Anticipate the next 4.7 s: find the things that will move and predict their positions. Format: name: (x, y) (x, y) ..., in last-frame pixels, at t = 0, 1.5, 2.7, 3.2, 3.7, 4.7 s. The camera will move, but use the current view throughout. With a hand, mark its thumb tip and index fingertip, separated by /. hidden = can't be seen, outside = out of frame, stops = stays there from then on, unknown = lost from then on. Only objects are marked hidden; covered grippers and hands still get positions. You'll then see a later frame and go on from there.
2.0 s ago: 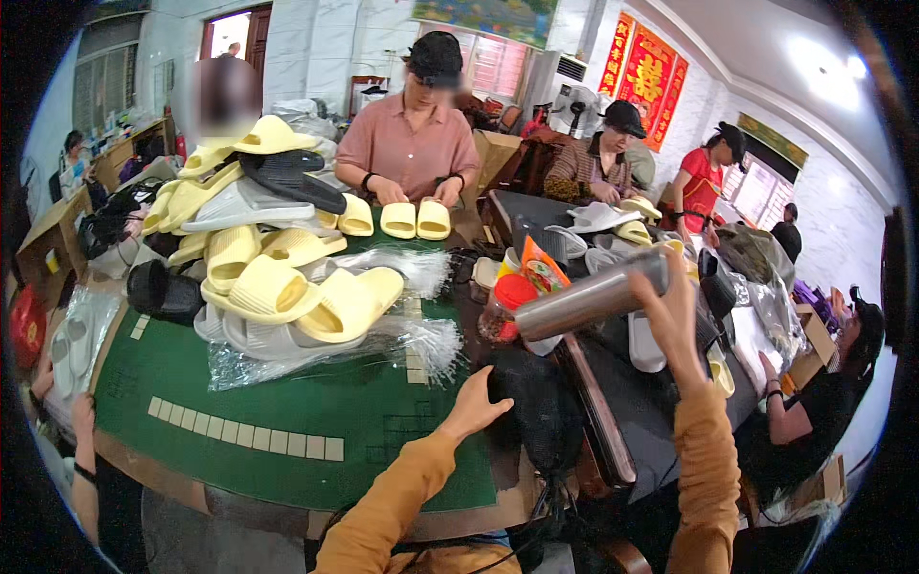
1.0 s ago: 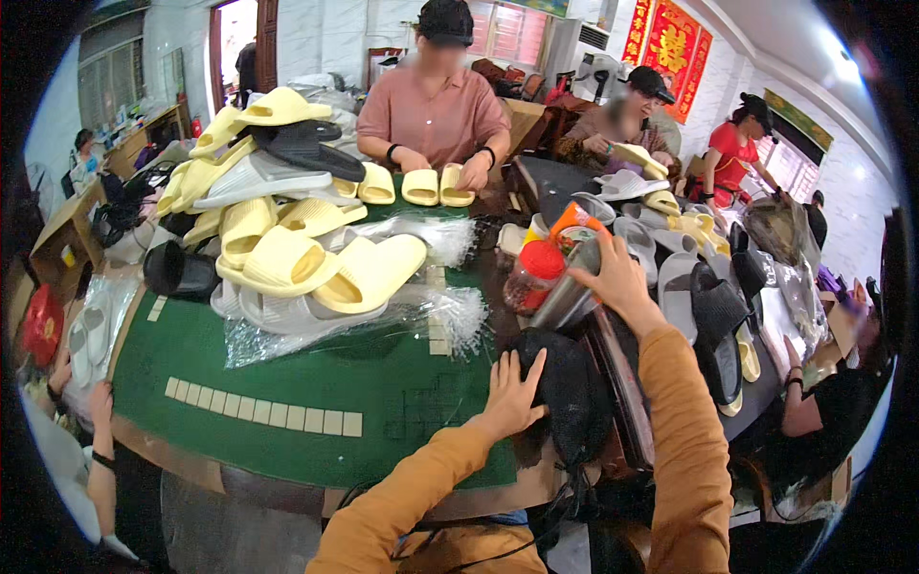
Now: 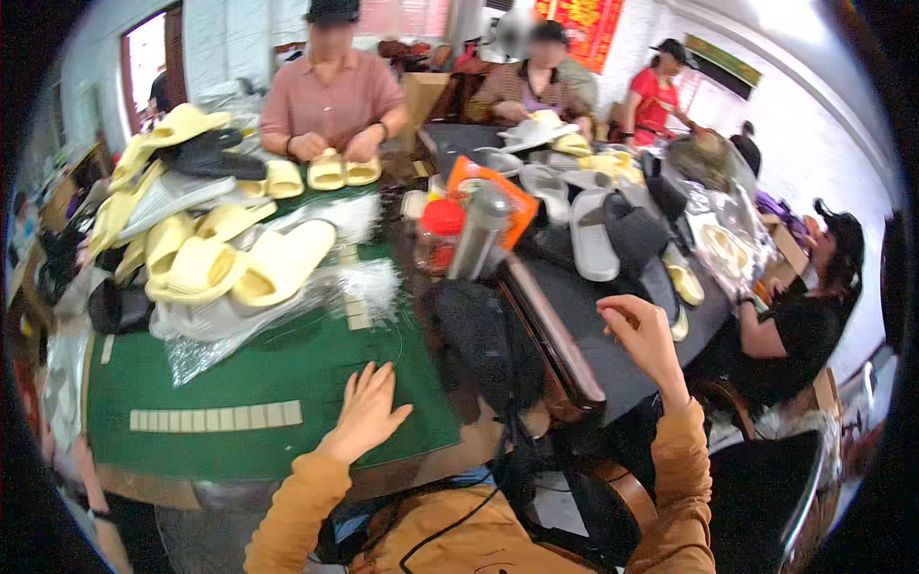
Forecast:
black slipper: (668, 194) (668, 194) hidden hidden hidden (356, 430)
black slipper with size sticker: (640, 255) (634, 262) (651, 285) (622, 308) (558, 353) (413, 378)
left hand: (410, 409)/(393, 373) (406, 475)/(394, 436) (411, 469)/(399, 431) (414, 461)/(403, 424) (311, 454)/(264, 416) (368, 460)/(316, 413)
right hand: (608, 315)/(604, 303) (669, 251)/(668, 234) (688, 285)/(683, 274) unknown

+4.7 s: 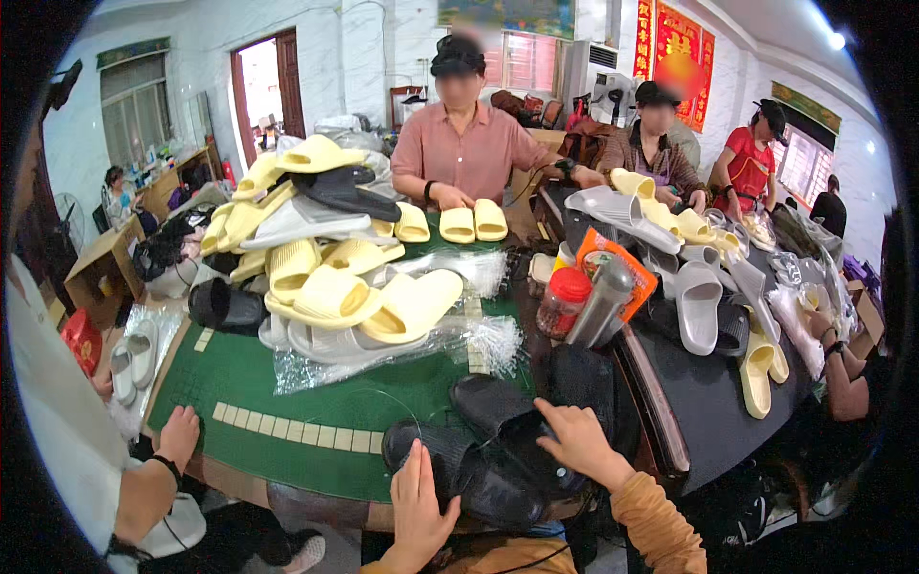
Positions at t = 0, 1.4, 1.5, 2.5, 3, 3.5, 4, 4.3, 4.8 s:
black slipper: (459, 471) (442, 471) stops
black slipper with size sticker: (517, 430) (515, 465) (515, 465) (515, 465) (515, 465) (515, 465) (515, 465) (515, 458) (505, 462)
left hand: (456, 499)/(420, 449) (412, 488)/(405, 457) (419, 489)/(415, 461) (380, 503)/(381, 484) (436, 527)/(444, 520) (400, 541)/(411, 534) (431, 532)/(437, 515) (409, 523)/(438, 492) (457, 517)/(436, 464)
right hand: (544, 443)/(543, 404) (549, 364)/(551, 323) (545, 353)/(544, 313) (517, 520)/(516, 514) (499, 566)/(489, 553) outside (497, 567)/(493, 558) (500, 542)/(499, 532) (504, 512)/(499, 501)

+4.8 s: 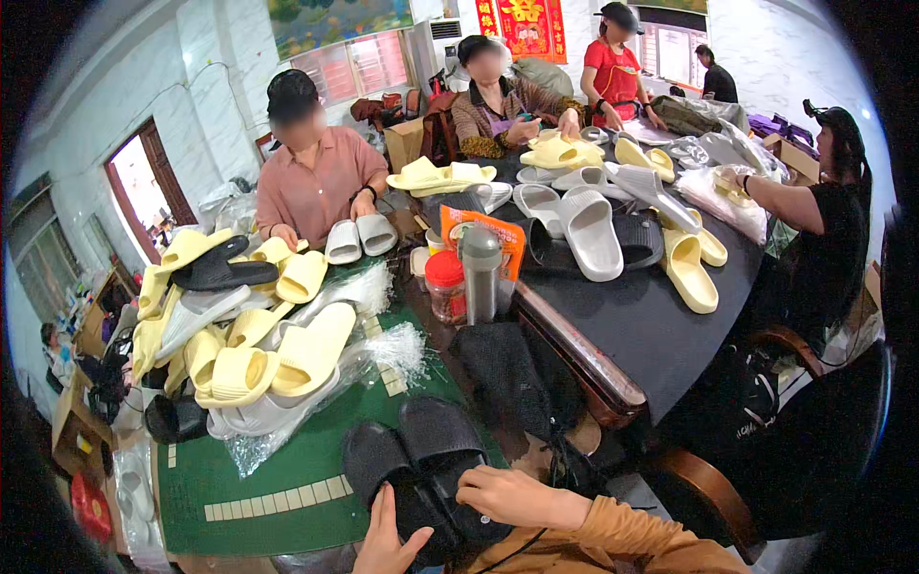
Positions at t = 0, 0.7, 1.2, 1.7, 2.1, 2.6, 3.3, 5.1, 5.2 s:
black slipper with size sticker: (454, 462) (452, 455) (452, 461) (470, 473) (458, 469) (467, 482) stops
thin clear plastic tie: hidden (413, 409) (413, 409) (413, 409) (413, 409) (417, 408) (370, 417) (383, 416) (383, 416)
left hand: (429, 529)/(389, 488) (448, 508)/(396, 465) (452, 497)/(407, 471) (447, 493)/(413, 489) (446, 485)/(419, 487) (451, 481)/(425, 486) (449, 477)/(424, 489) (381, 421)/(383, 425) (380, 421)/(382, 425)
right hand: (477, 508)/(465, 500) (450, 487)/(432, 465) (438, 485)/(430, 468) (443, 490)/(452, 482) (447, 502)/(438, 479) (410, 390)/(408, 386) (391, 433)/(384, 424) (395, 412)/(389, 404) (395, 413)/(389, 404)

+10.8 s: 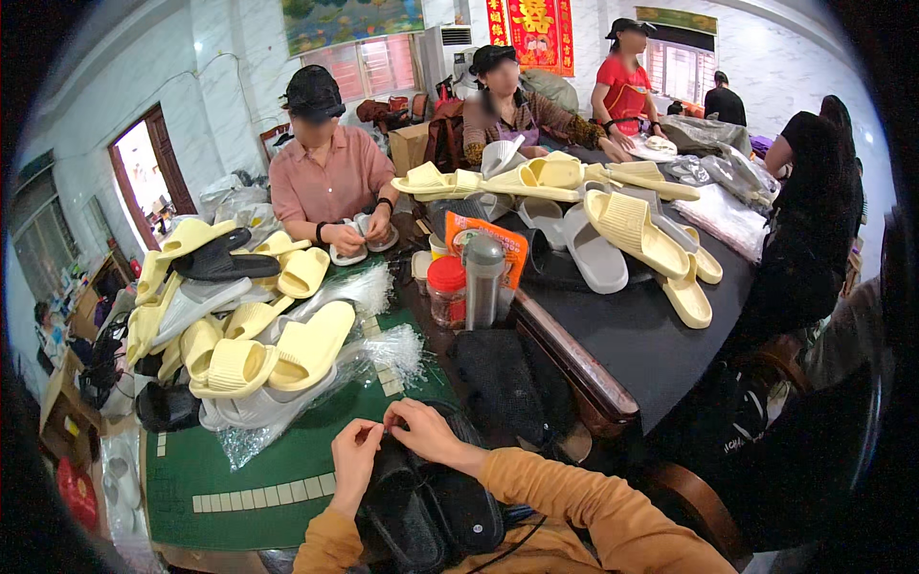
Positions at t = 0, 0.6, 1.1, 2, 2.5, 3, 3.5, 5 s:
thin clear plastic tie: (385, 429) (383, 427) (382, 428) (383, 423) (383, 423) (403, 421) (405, 421) (386, 423)
right hand: (393, 427)/(392, 419) (390, 427)/(394, 419) (390, 425)/(391, 420) (392, 419)/(391, 414) (393, 415)/(391, 408) outside outside (397, 421)/(395, 416)

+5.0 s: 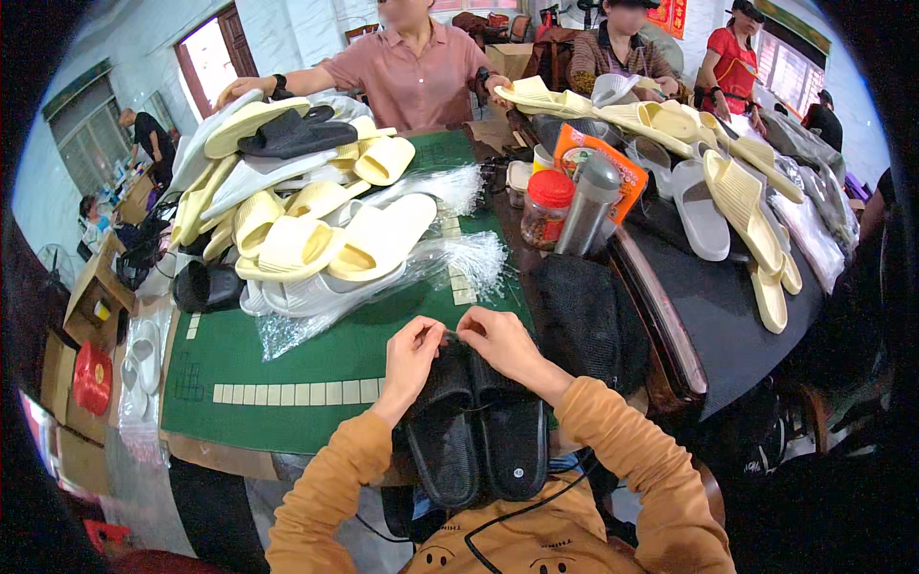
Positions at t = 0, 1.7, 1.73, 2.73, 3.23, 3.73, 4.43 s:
yellow slipper: (383, 237) (383, 237) (383, 237) (388, 223) (325, 243) (270, 287) (244, 310)
yellow slipper: (290, 250) (290, 250) (290, 250) (290, 250) (243, 298) (218, 305) (215, 330)
light gray slipper: (313, 293) (313, 293) (313, 293) (313, 293) (320, 323) (304, 312) (284, 326)
left hand: (440, 327)/(444, 333) (458, 333)/(457, 330) (459, 333)/(457, 330) (403, 259)/(400, 218) (332, 293)/(320, 248) (269, 348)/(264, 294) (265, 352)/(255, 317)

